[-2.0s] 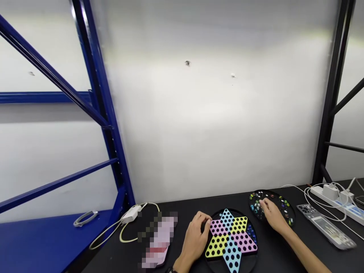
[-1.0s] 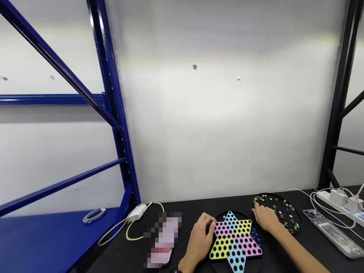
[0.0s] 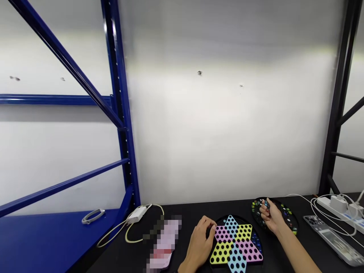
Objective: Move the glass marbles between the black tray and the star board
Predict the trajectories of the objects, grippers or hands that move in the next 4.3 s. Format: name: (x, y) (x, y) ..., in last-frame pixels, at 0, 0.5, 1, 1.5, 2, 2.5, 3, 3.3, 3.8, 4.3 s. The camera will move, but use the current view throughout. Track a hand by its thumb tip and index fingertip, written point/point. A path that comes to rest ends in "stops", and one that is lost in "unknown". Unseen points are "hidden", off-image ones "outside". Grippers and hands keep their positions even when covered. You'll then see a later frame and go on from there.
bunch of light blue glass marbles: (266, 206) (260, 204) (254, 203) (248, 212) (241, 220) stops
right hand: (266, 195)/(264, 202) (273, 194)/(276, 202) (251, 196)/(250, 201) (239, 217)/(235, 220) (263, 214)/(262, 214) (246, 214)/(245, 213) (279, 204)/(275, 204) (284, 218)/(281, 218) (278, 206)/(275, 206) (254, 213)/(257, 218)

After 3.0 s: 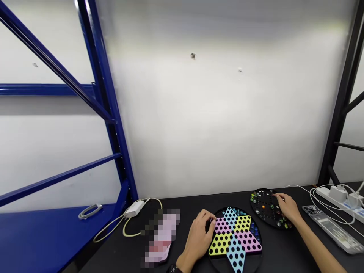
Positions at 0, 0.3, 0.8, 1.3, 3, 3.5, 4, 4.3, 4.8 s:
right hand: (277, 196)/(273, 196) (282, 209)/(279, 209) (277, 198)/(274, 198) (253, 205)/(256, 210) (267, 180)/(268, 186) (268, 175)/(267, 180) (288, 208)/(290, 210) (290, 202)/(296, 210) (224, 216)/(239, 225)

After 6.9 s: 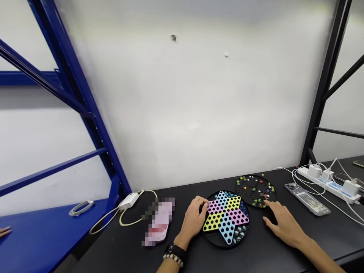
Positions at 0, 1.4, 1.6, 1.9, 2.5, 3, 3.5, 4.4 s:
bunch of red glass marbles: hidden hidden hidden hidden (248, 178) hidden hidden (213, 199)
left hand: (207, 202)/(209, 206) (207, 203)/(210, 207) (207, 203)/(209, 207) (206, 202)/(209, 208) (205, 202)/(209, 207) (201, 201)/(204, 204) (197, 200)/(199, 198) (204, 204)/(209, 199)
right hand: (266, 216)/(264, 201) (256, 203)/(260, 208) (261, 183)/(262, 192) (262, 176)/(264, 183) (245, 169)/(244, 178) (202, 194)/(204, 200) (206, 199)/(207, 202) (255, 184)/(253, 181)

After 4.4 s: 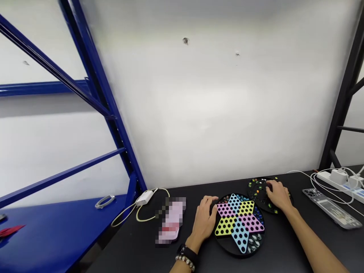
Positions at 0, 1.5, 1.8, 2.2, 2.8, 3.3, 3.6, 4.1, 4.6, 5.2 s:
right hand: (268, 188)/(266, 184) (232, 196)/(229, 191) (258, 176)/(261, 175) (254, 176)/(257, 177) (260, 177)/(261, 181) (264, 189)/(261, 190) (285, 185)/(281, 181) (290, 197)/(286, 189) (285, 192)/(285, 193) (285, 187)/(285, 187)

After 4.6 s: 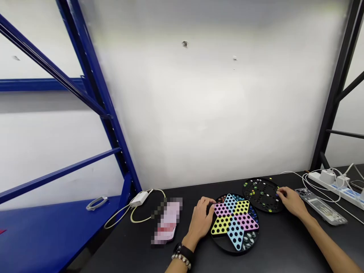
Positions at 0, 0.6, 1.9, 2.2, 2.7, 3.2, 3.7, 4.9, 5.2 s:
bunch of yellow glass marbles: hidden hidden (265, 181) (264, 182) (262, 184) (260, 186) hidden hidden hidden
right hand: (279, 191)/(278, 192) (279, 187)/(279, 186) (262, 175)/(259, 181) (247, 181)/(247, 183) (248, 185)/(249, 186) (257, 176)/(254, 180) (267, 199)/(273, 208) (247, 189)/(247, 190) (250, 182)/(251, 188)

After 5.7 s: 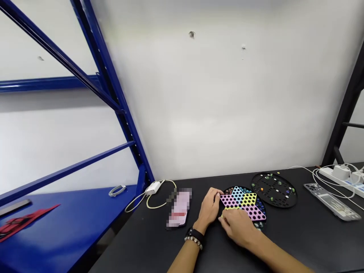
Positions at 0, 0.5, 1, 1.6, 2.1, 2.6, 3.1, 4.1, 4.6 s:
right hand: (222, 213)/(227, 220) (220, 229)/(219, 226) (282, 182)/(284, 182) (267, 183)/(268, 179) (258, 176)/(265, 174) (258, 175)/(262, 179) (257, 171)/(261, 175) (265, 175)/(268, 184) (271, 172)/(272, 183)

